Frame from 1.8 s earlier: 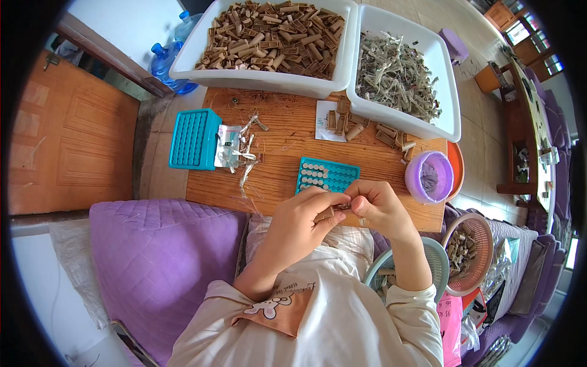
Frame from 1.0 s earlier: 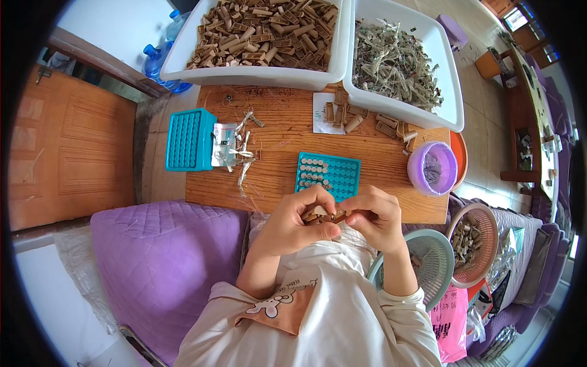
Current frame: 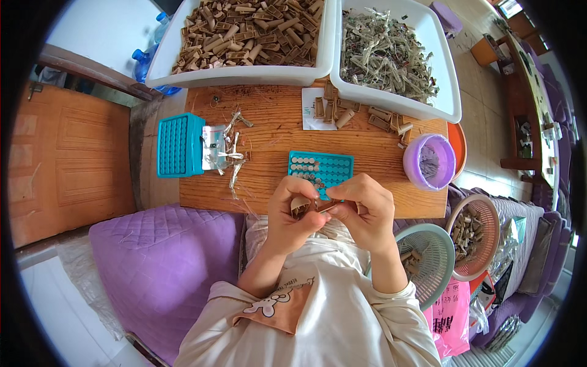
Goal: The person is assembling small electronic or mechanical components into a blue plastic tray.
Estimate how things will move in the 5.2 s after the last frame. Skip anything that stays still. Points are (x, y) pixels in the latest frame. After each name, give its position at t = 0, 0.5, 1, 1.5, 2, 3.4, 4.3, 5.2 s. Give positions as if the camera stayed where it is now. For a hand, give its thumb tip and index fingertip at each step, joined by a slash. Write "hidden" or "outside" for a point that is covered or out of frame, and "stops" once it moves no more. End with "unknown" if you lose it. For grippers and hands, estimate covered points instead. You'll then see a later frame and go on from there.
brown plastic casing half: (306, 208) (313, 192) (312, 182) (314, 178) (312, 176) (305, 192) (294, 192) (304, 193)
LED wire light string: (325, 206) (322, 195) (317, 187) (316, 181) (312, 177) hidden hidden hidden
left hand: (321, 217)/(310, 196) (307, 205)/(308, 170) (315, 201)/(314, 163) (309, 179)/(312, 157) (300, 176)/(306, 153) (305, 187)/(308, 172) (292, 185)/(298, 174) (307, 192)/(310, 179)
right hand: (329, 206)/(332, 193) (327, 203)/(333, 198) (330, 202)/(326, 194) (343, 189)/(351, 179) (329, 189)/(331, 171) (317, 189)/(316, 181) (322, 164)/(324, 160) (317, 194)/(313, 185)

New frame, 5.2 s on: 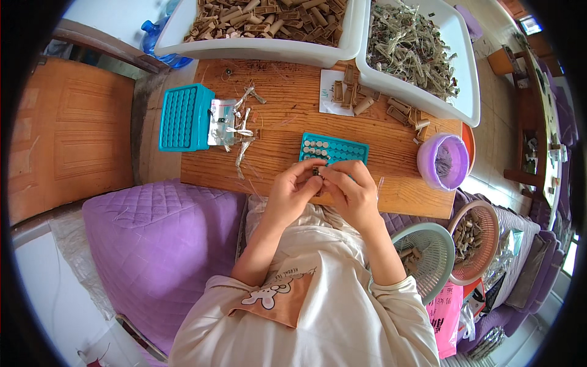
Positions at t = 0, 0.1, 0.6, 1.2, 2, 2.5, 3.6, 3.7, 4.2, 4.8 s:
brown plastic casing half: (316, 178) (312, 179) (294, 177) (305, 180) (326, 180) (354, 211) (329, 160) (331, 161) (334, 170) (331, 177)
brown plastic casing cover: (397, 115) (397, 115) (397, 115) (397, 115) (397, 115) (397, 115) (390, 139) (383, 149) (347, 174) (335, 186)
left hand: (320, 177)/(324, 164) (311, 173)/(318, 161) (292, 170)/(301, 160) (305, 176)/(312, 165) (326, 187)/(332, 171) (353, 218)/(359, 202) (321, 159)/(327, 136) (323, 163)/(326, 138) (340, 185)/(337, 152) (332, 196)/(346, 168)
right hand: (330, 181)/(329, 171) (328, 181)/(325, 169) (335, 159)/(338, 154) (333, 163)/(335, 158) (334, 183)/(337, 180) (362, 211)/(367, 199) (390, 149)/(391, 137) (381, 163)/(384, 141) (344, 186)/(351, 166) (318, 201)/(325, 176)

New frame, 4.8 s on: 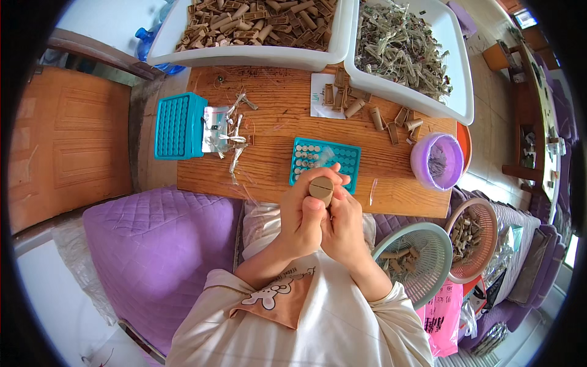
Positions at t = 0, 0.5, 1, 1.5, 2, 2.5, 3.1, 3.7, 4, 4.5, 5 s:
brown plastic casing half: (319, 183) (327, 181) (315, 174) (347, 200) (342, 194) (335, 192) (336, 204) (340, 204) (342, 203) (346, 193) (349, 215)
brown plastic casing cover: (322, 192) (326, 189) (317, 184) (356, 203) (351, 197) (343, 195) (343, 207) (347, 207) (348, 206) (351, 197) (352, 218)
LED wire light string: (324, 159) (347, 159) (337, 170) (315, 166) (301, 171) (320, 163) hidden hidden hidden hidden hidden
clear plastic pull tab: hidden hidden hidden hidden hidden (441, 158) (361, 197) (355, 196) (355, 192) hidden hidden
left hand: (318, 202)/(333, 173) (324, 198)/(344, 183) (303, 182)/(332, 171) (362, 220)/(356, 183) (346, 203)/(350, 179) (344, 203)/(343, 178) (331, 201)/(345, 179) (342, 199)/(351, 182) (345, 198)/(353, 181) (357, 206)/(350, 184) (356, 222)/(334, 214)
right hand: (308, 205)/(314, 181) (313, 200)/(323, 184) (409, 181)/(411, 164) (435, 156)/(431, 148) (436, 153)/(435, 146) (447, 157)/(446, 153) (359, 194)/(360, 192) (359, 194)/(360, 193) (360, 191)/(362, 192) (352, 210)/(364, 188) (361, 218)/(357, 199)

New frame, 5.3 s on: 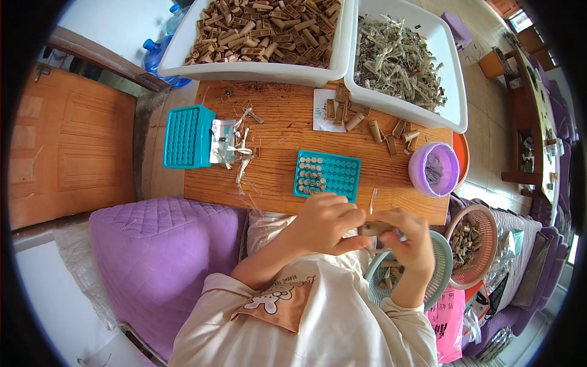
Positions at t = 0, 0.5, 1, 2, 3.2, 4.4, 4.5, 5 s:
brown plastic casing half: hidden hidden (267, 38) (355, 188) (324, 189) (329, 193) (328, 190) (328, 188)
LED wire light string: hidden hidden hidden (389, 154) (352, 189) (333, 197) stops
left hand: (372, 241)/(355, 218) (248, 44)/(254, 36) (262, 42)/(261, 36) (385, 191)/(381, 169) (320, 186)/(340, 176) (333, 211)/(330, 179) (328, 201)/(330, 174) (324, 190)/(326, 169)
right hand: (386, 234)/(381, 217) (431, 259)/(424, 254) (431, 81)/(429, 73) (403, 165)/(394, 167) (357, 198)/(365, 196) (339, 211)/(341, 206) (336, 211)/(339, 205) (348, 205)/(355, 193)

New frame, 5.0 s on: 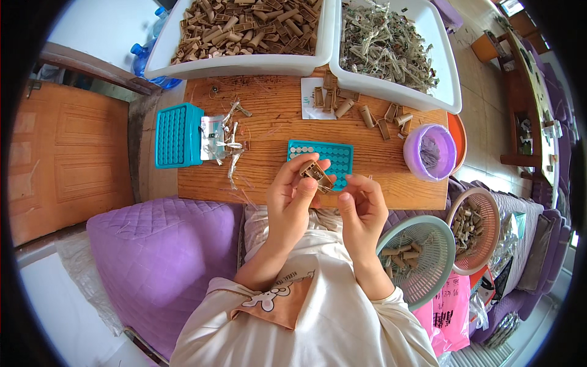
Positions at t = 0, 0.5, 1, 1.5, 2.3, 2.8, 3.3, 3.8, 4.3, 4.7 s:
brown plastic casing half: (316, 176) (312, 172) (310, 172) (277, 165) (302, 184) (296, 187) (306, 199) (317, 209) stops
LED wire light string: (320, 182) (313, 173) (292, 158) hidden hidden hidden hidden hidden hidden hidden
left hand: (312, 179)/(313, 157) (297, 169)/(306, 149) (311, 180)/(311, 158) (270, 160)/(277, 145) (300, 180)/(305, 166) (294, 182)/(303, 171) (304, 199)/(310, 184) (316, 215)/(323, 197) (321, 220)/(325, 198) (323, 221)/(325, 202)
right hand: (340, 193)/(346, 180) (327, 188)/(331, 172) (320, 184)/(324, 153) (328, 158)/(326, 148) (315, 174)/(317, 170) (329, 176)/(330, 163) (314, 197)/(318, 191) (324, 207)/(327, 205) (323, 212)/(328, 210) (327, 216)/(331, 208)

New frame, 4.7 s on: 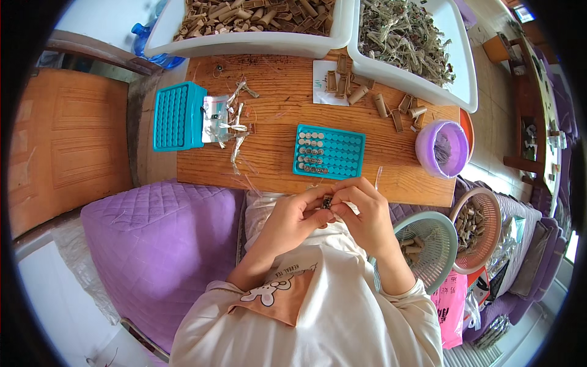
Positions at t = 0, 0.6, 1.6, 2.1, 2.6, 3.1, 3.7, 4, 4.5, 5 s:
brown plastic casing half: (327, 203) (289, 205) (344, 201) (339, 209) (320, 201) (327, 174) (339, 178) (341, 178) (343, 179) (359, 186)
LED wire light string: hidden (308, 184) (324, 183) (327, 184) (331, 184) (314, 144) (316, 151) (319, 150) (325, 148) (343, 150)
brown plastic casing cover: (396, 120) (396, 120) (396, 120) (396, 120) (395, 117) (392, 159) (352, 180) (357, 182) (357, 183) (370, 191)
left hand: (331, 213)/(334, 193) (289, 203)/(301, 192) (346, 214)/(346, 187) (342, 221)/(345, 199) (323, 205)/(333, 190) (316, 172)/(325, 149) (343, 192)/(342, 162) unknown
right hand: (336, 208)/(341, 200) (326, 174)/(329, 164) (346, 199)/(355, 200) (349, 220)/(350, 202) (387, 135)/(391, 123) (378, 171)/(394, 165) (346, 193)/(359, 181) (348, 195)/(364, 181) (352, 197)/(367, 187) (359, 203)/(377, 194)

